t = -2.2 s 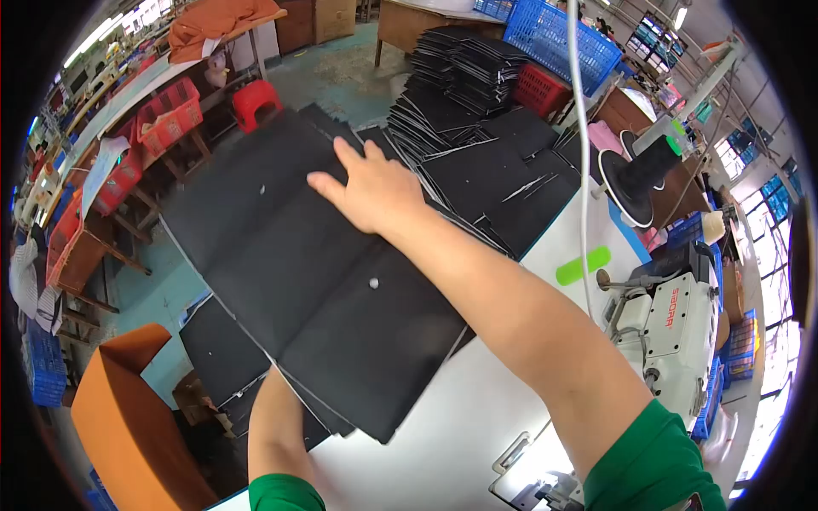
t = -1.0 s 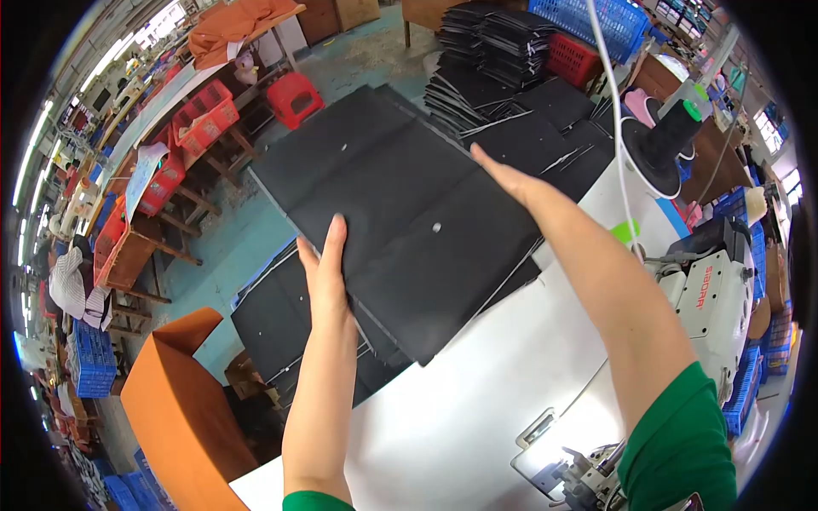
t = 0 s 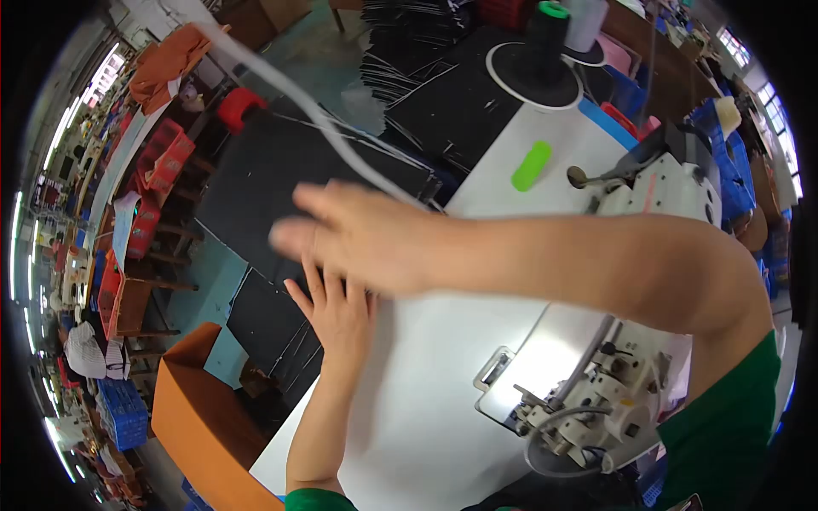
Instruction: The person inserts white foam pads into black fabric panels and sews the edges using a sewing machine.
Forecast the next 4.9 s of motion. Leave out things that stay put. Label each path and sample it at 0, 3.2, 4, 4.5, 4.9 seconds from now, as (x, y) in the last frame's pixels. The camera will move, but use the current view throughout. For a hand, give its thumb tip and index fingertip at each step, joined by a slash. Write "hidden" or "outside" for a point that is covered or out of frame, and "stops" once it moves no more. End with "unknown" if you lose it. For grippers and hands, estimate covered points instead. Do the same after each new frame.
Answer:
red plastic basket: hidden (657, 435) (691, 438) (688, 425) (685, 426)
folded black fabric sheet: hidden (647, 433) (647, 433) (647, 433) (679, 431)
left hand: (374, 295)/(358, 250) (633, 457)/(625, 453) (648, 421)/(660, 407) (682, 414)/(681, 407) (682, 419)/(690, 403)
right hand: (269, 246)/(312, 210) (677, 442)/(693, 424) (729, 428)/(733, 418) (713, 422)/(720, 412) (679, 452)/(686, 441)

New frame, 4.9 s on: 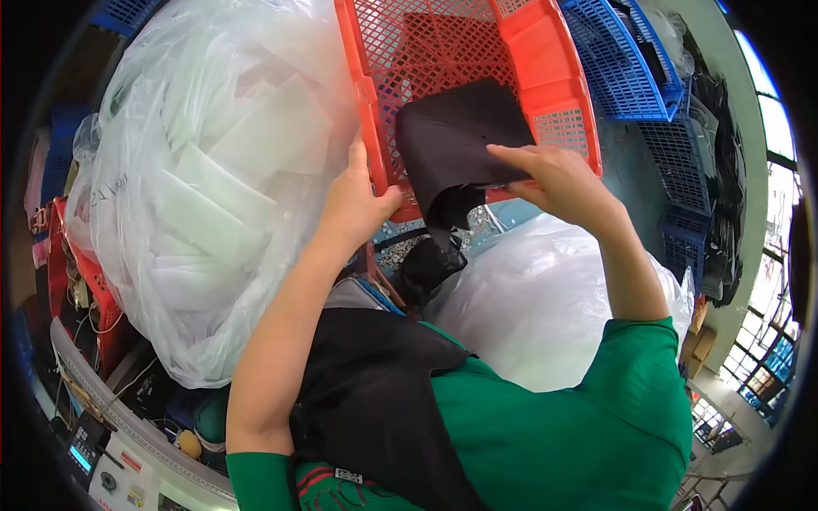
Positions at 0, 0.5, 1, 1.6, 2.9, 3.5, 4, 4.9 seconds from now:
red plastic basket: (467, 102) (462, 109) (464, 132) stops
folded black fabric sheet: (460, 143) (463, 125) (455, 143) stops
black pouch with strap: (429, 266) (429, 266) (429, 266) (429, 266) (425, 266) (436, 288) (636, 335) (457, 91)
left hand: (390, 184)/(362, 129) (380, 198)/(346, 147) (300, 314)/(288, 290) (298, 321)/(286, 301) (303, 316)/(289, 302) (299, 319)/(284, 301) (293, 336)/(279, 319) (282, 339)/(268, 323)
right hand: (508, 202)/(491, 156) (518, 114)/(512, 94) (433, 289)/(437, 289) (401, 327)/(388, 314) (420, 311)/(416, 309) (478, 293)/(482, 290) unknown

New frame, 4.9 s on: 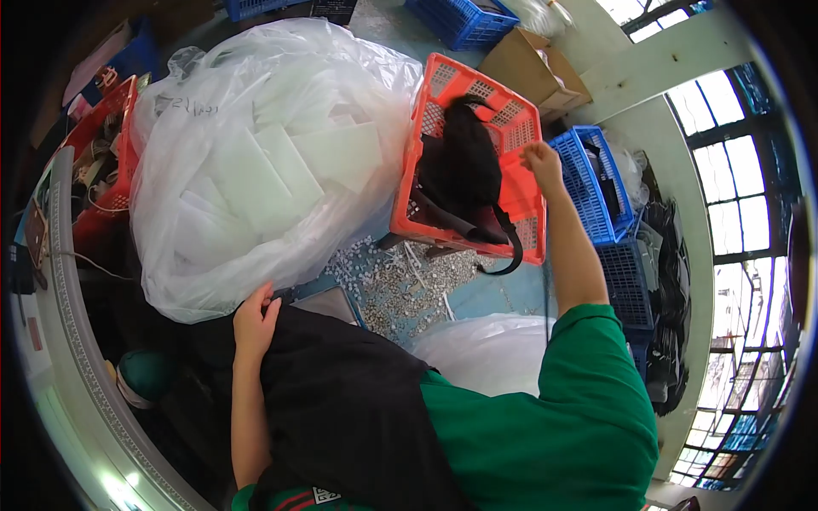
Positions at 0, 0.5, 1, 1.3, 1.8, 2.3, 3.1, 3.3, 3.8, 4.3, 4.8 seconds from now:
red plastic basket: (473, 162) (478, 167) (481, 175) (448, 195) (421, 121) hidden hidden hidden hidden hidden hidden
left hand: (276, 301)/(269, 284) (271, 305)/(263, 288) (270, 316)/(262, 299) (247, 367)/(234, 352) (271, 485)/(267, 485) (364, 412)/(363, 405) outside outside unknown
right hand: (529, 149)/(532, 146) (535, 230)/(534, 225) (552, 216)/(558, 206) (454, 111)/(445, 83) (275, 313)/(275, 306) (231, 378)/(231, 376) (196, 358)/(193, 358) (195, 328)/(190, 328) (188, 504)/(180, 510) outside outside

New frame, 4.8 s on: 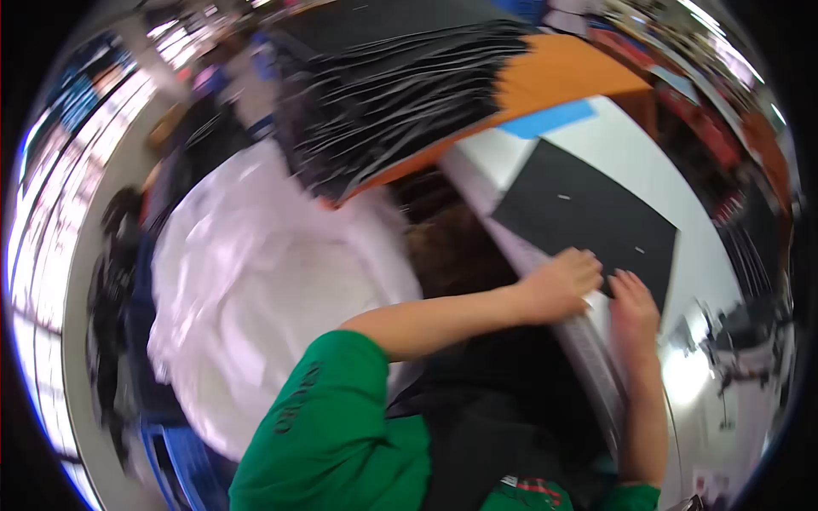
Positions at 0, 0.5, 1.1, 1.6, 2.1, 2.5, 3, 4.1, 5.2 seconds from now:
black fabric panel: (592, 220) (596, 214) (594, 222) (608, 224) (613, 222) (617, 220) (632, 239) (633, 219) (608, 344)
white foam pad: hidden hidden (320, 353) (500, 304) (608, 365) (586, 368) (570, 320) hidden hidden
left hand: (580, 307)/(595, 282) (299, 288)/(292, 273) (335, 324)/(327, 298) (496, 232)/(504, 214) (555, 261)/(571, 241) (558, 249)/(567, 241) (564, 261)/(582, 257) (576, 223)/(592, 219) (576, 297)/(600, 271)
right hand: (617, 301)/(616, 279) (633, 289)/(629, 276) (635, 294)/(629, 279) (525, 329)/(513, 310) (618, 375)/(627, 349) (609, 372)/(612, 347) (599, 310)/(597, 289) (605, 216)/(610, 198) (572, 432)/(586, 398)

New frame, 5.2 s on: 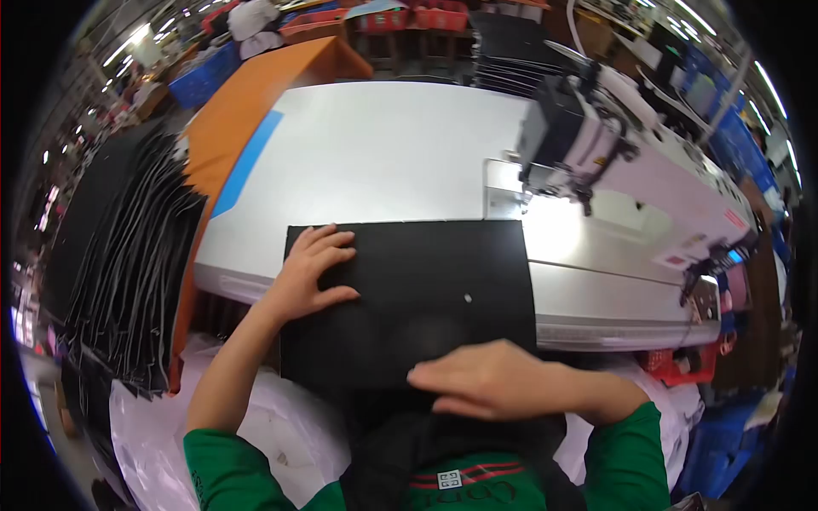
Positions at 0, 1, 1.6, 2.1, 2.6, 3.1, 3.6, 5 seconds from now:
black fabric panel: (409, 304) (552, 285) (550, 279) (549, 274) (548, 276) (547, 283) (561, 268) (557, 281)
left hand: (353, 292)/(351, 253) (522, 277)/(523, 234) (525, 269)/(522, 228) (526, 266)/(522, 226) (527, 265)/(523, 225) (527, 268)/(524, 228) (515, 288)/(525, 256) (489, 339)/(514, 319)
right hand: (440, 411)/(418, 377) (552, 232)/(543, 223) (545, 225)/(541, 219) (560, 222)/(560, 214) (570, 209)/(574, 203) (566, 214)/(572, 210) (530, 349)/(534, 328) (543, 300)/(532, 284)

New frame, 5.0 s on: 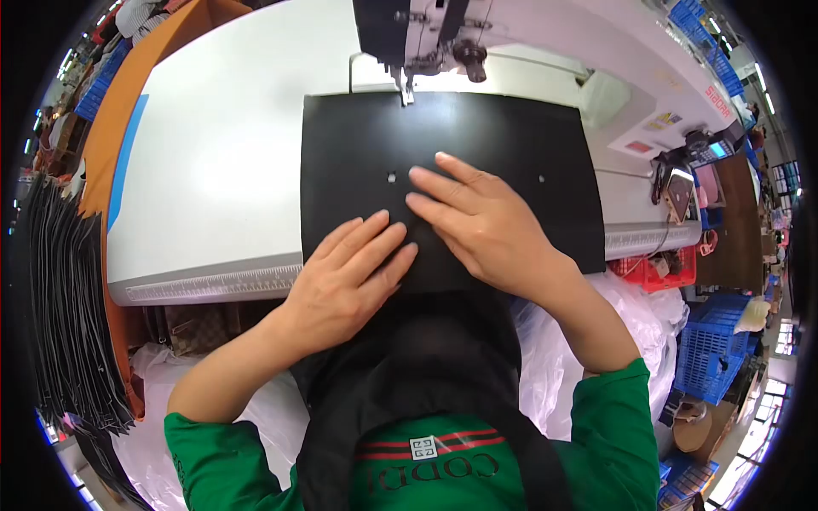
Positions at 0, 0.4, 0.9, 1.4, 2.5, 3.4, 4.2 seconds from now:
black fabric panel: (450, 189) (451, 181) (449, 151) (443, 119) (433, 69) (432, 60) (365, 186)
left hand: (383, 282)/(405, 252) (373, 276)/(398, 253) (368, 243)/(397, 221) (370, 197)/(395, 178) (373, 113)/(386, 103) (377, 79)/(387, 70) (290, 222)/(286, 210)
right hand: (444, 218)/(419, 199) (446, 233)/(418, 220) (444, 209)/(414, 191) (445, 186)/(410, 170) (450, 123)/(428, 112) (454, 111)/(463, 112) (470, 110)/(480, 85)

